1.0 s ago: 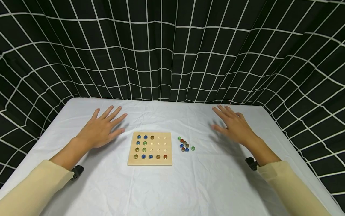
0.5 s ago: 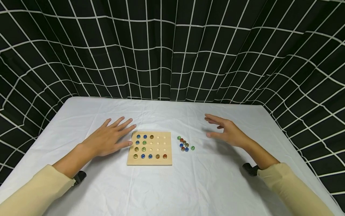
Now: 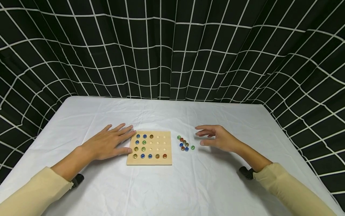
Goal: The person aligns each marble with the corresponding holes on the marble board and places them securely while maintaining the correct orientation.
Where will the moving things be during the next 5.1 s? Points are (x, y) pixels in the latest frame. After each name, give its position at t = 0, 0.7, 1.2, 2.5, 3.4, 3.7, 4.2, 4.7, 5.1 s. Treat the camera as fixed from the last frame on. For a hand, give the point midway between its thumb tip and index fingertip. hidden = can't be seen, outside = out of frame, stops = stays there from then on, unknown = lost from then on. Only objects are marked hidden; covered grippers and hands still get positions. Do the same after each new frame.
green glass marble: (192, 148) (192, 148) (192, 147) (185, 143) (167, 148) (165, 149) stops
right hand: (201, 136) (196, 145) (195, 146) (187, 140) (169, 146) (167, 147) (168, 146) (186, 136) (188, 140)

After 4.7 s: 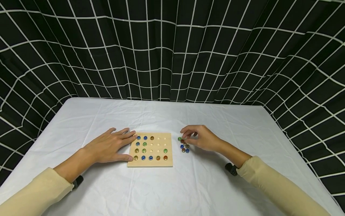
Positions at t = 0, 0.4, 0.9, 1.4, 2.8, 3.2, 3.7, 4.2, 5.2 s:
amber glass marble: (188, 146) (188, 146) (187, 146) (187, 146) (167, 143) stops
right hand: (186, 138) (189, 141) (189, 144) (189, 145) (170, 142) (167, 143) (171, 139) (184, 137) (186, 142)

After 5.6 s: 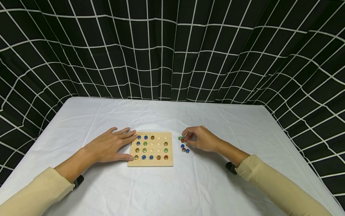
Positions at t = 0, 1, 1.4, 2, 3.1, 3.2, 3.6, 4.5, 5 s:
amber glass marble: (186, 141) (171, 135) (167, 136) stops
right hand: (188, 140) (174, 135) (168, 135) (167, 136) (184, 137) (184, 137) (184, 138) (184, 137) (179, 135)

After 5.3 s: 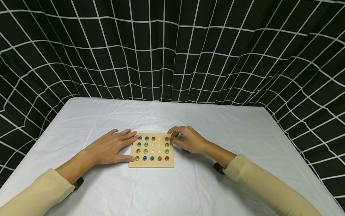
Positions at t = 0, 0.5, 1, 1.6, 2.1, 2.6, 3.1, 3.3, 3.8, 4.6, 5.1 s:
red glass marble: (171, 140) (162, 146) (160, 151) stops
green glass marble: (181, 138) (181, 138) (181, 138) (181, 138) (181, 138) (180, 138) (177, 135) (173, 134) (165, 138) (160, 144) (160, 145)
right hand: (173, 139) (163, 145) (160, 149) (173, 137) (181, 136) (182, 136) (178, 134) (175, 133) (167, 137) (160, 144) (167, 137)

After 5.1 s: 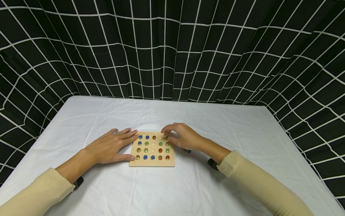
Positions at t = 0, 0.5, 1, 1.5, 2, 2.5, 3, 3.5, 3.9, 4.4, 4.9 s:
blue glass marble: (184, 147) (184, 147) (184, 147) (185, 146) (183, 145) (178, 137) (168, 135) (162, 137) stops
right hand: (168, 136) (180, 138) (185, 142) (186, 145) (185, 144) (180, 136) (170, 134) (163, 136) (163, 136) (164, 133) (176, 137)

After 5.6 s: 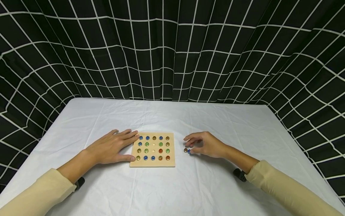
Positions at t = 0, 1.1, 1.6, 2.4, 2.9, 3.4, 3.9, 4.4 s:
blue glass marble: (189, 151) (189, 150) (187, 147) (168, 144) (157, 147) (153, 150) stops
right hand: (190, 147) (191, 149) (189, 145) (170, 144) (159, 146) (154, 149) (156, 146) (172, 142)

